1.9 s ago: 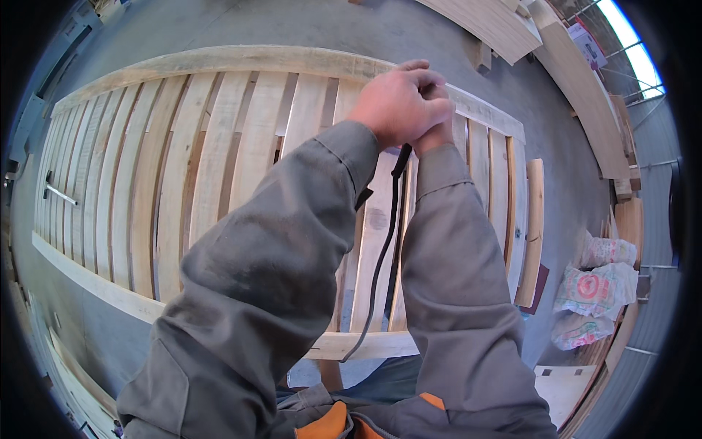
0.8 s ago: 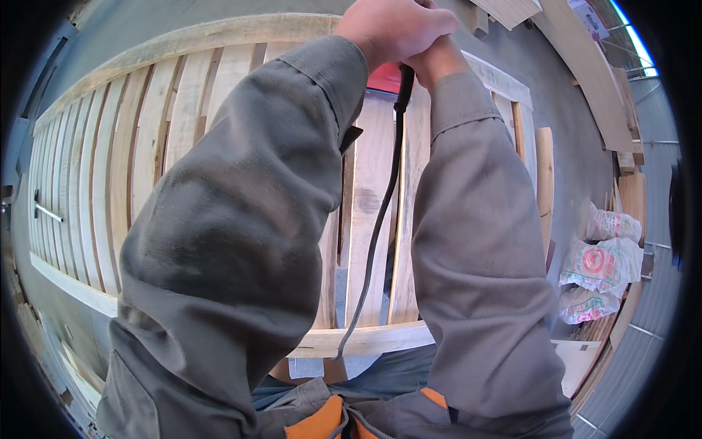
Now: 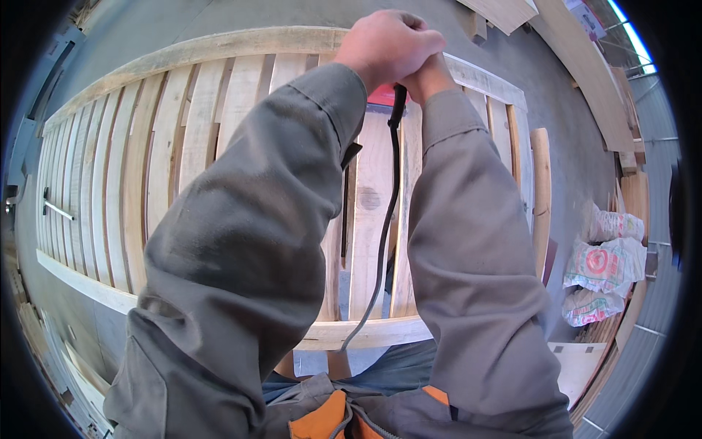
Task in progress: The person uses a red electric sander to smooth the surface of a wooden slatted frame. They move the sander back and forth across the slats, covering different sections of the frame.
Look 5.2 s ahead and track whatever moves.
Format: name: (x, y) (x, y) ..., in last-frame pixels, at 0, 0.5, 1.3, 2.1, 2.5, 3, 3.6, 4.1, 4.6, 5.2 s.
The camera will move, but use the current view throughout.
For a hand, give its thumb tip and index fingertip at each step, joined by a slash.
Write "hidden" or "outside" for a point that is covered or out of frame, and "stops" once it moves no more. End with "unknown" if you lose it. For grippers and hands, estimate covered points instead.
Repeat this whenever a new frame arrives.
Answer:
red electric sander: (386, 88) (387, 172) hidden (380, 93) (346, 80) (353, 77) (381, 80) (392, 83) (400, 86) (385, 82)
left hand: (436, 42)/(420, 35) (438, 126)/(421, 99) (425, 224)/(419, 180) (429, 48)/(416, 34) (390, 26)/(377, 17) (395, 21)/(384, 20) (421, 30)/(409, 26) (437, 38)/(423, 31) (443, 32)/(434, 33) (437, 27)/(429, 28)
right hand: (378, 52)/(384, 33) (374, 115)/(382, 105) (362, 180)/(364, 172) (384, 52)/(387, 30) (330, 40)/(342, 25) (351, 47)/(356, 27) (369, 46)/(375, 19) (384, 46)/(393, 26) (384, 45)/(388, 28) (374, 43)/(377, 34)

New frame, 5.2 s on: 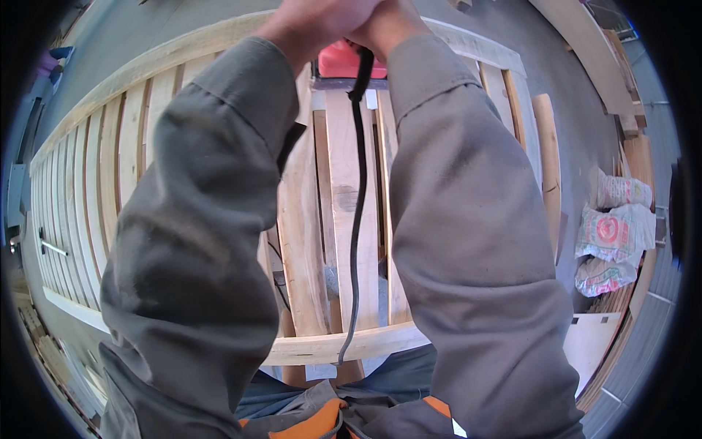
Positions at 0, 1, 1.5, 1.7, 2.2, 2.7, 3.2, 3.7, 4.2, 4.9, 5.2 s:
red electric sander: (348, 57) (362, 86) (369, 103) (351, 69) (359, 124) (359, 190) (358, 251) (356, 306) (347, 300) (341, 265) (342, 193)
left hand: outside (408, 157)/(392, 108) (411, 28)/(384, 10) outside (396, 52)/(379, 32) (400, 301)/(397, 249) (389, 347)/(388, 297) (255, 382)/(245, 362) (250, 376)/(244, 359) (237, 385)/(234, 365) (234, 386)/(231, 365)
right hand: (330, 17)/(334, 6) (348, 138)/(353, 120) (352, 50)/(355, 28) (333, 21)/(337, 6) (335, 72)/(344, 53) (342, 237)/(351, 223) (339, 293)/(353, 265) (353, 310)/(372, 260) (339, 303)/(343, 258) (335, 264)/(339, 209) (327, 192)/(328, 126)

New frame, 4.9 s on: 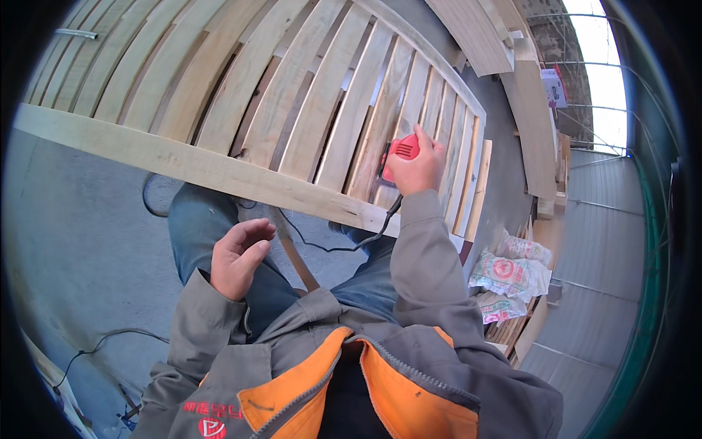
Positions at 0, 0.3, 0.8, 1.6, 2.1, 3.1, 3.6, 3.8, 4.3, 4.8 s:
red electric sander: (400, 157) (413, 123) (423, 97) (429, 74) (432, 63) (427, 90) (414, 129) (409, 147) (401, 179) (400, 184)
left hand: (265, 245)/(267, 222) (264, 244)/(266, 220) (269, 242)/(273, 217) (278, 243)/(279, 219) (281, 242)/(282, 220) (281, 243)/(286, 219) (280, 240)/(285, 218) (278, 238)/(283, 216) (272, 236)/(279, 214) (271, 237)/(278, 215)
right hand: (399, 154)/(419, 125) (406, 119)/(425, 92) (417, 84)/(437, 64) (425, 63)/(442, 45) (430, 48)/(446, 34) (426, 80)/(444, 62) (414, 125)/(434, 100) (409, 141)/(428, 116) (399, 177)/(420, 147) (395, 186)/(417, 156)

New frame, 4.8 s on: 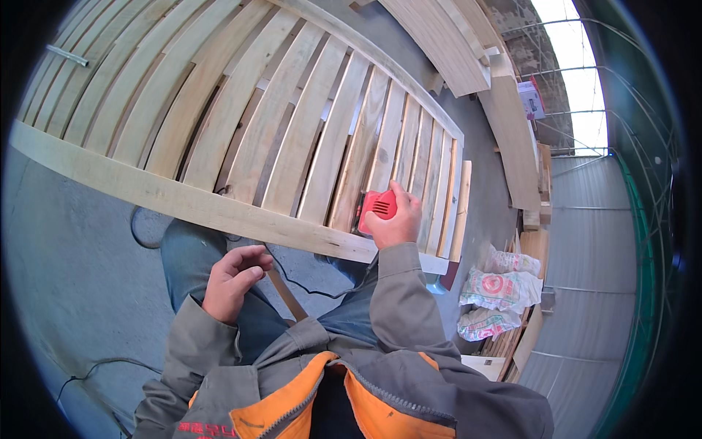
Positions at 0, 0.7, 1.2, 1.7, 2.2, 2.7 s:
red electric sander: (378, 212) (391, 150) (400, 112) (404, 93) stops
right hand: (374, 214)/(394, 183) (389, 143)/(406, 119) (397, 101)/(415, 81) (400, 79)/(415, 62) (403, 81)/(418, 63) (401, 75)/(415, 58)

